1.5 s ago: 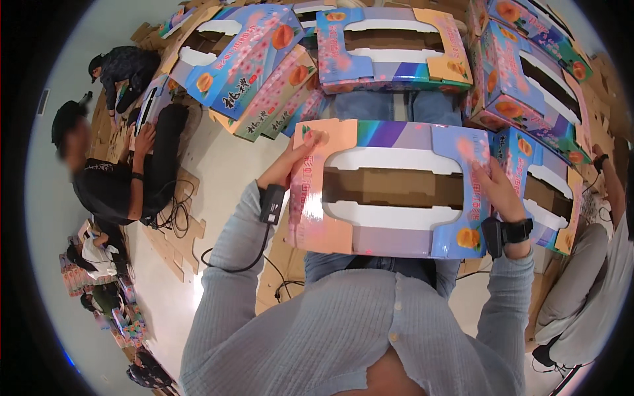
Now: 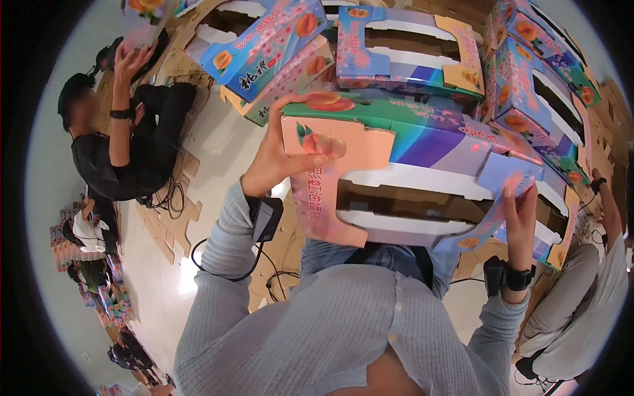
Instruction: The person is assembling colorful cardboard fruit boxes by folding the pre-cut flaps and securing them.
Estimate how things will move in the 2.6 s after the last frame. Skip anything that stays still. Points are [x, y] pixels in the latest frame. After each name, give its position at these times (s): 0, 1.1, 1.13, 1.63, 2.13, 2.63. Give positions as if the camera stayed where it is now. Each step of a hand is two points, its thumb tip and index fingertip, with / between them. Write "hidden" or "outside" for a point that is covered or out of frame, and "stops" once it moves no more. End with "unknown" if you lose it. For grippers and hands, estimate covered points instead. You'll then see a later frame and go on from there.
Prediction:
colorful cardboard fruit box: [408, 178] [398, 200] [396, 198] [398, 175] [399, 173] [389, 187]
left hand: [330, 162]/[306, 97] [317, 183]/[308, 153] [316, 181]/[308, 152] [308, 128]/[312, 133] [320, 140]/[316, 128] [308, 138]/[311, 131]
right hand: [508, 191]/[521, 174] [360, 185]/[371, 144] [359, 183]/[370, 142] [487, 178]/[503, 154] [488, 185]/[486, 166] [478, 228]/[481, 203]

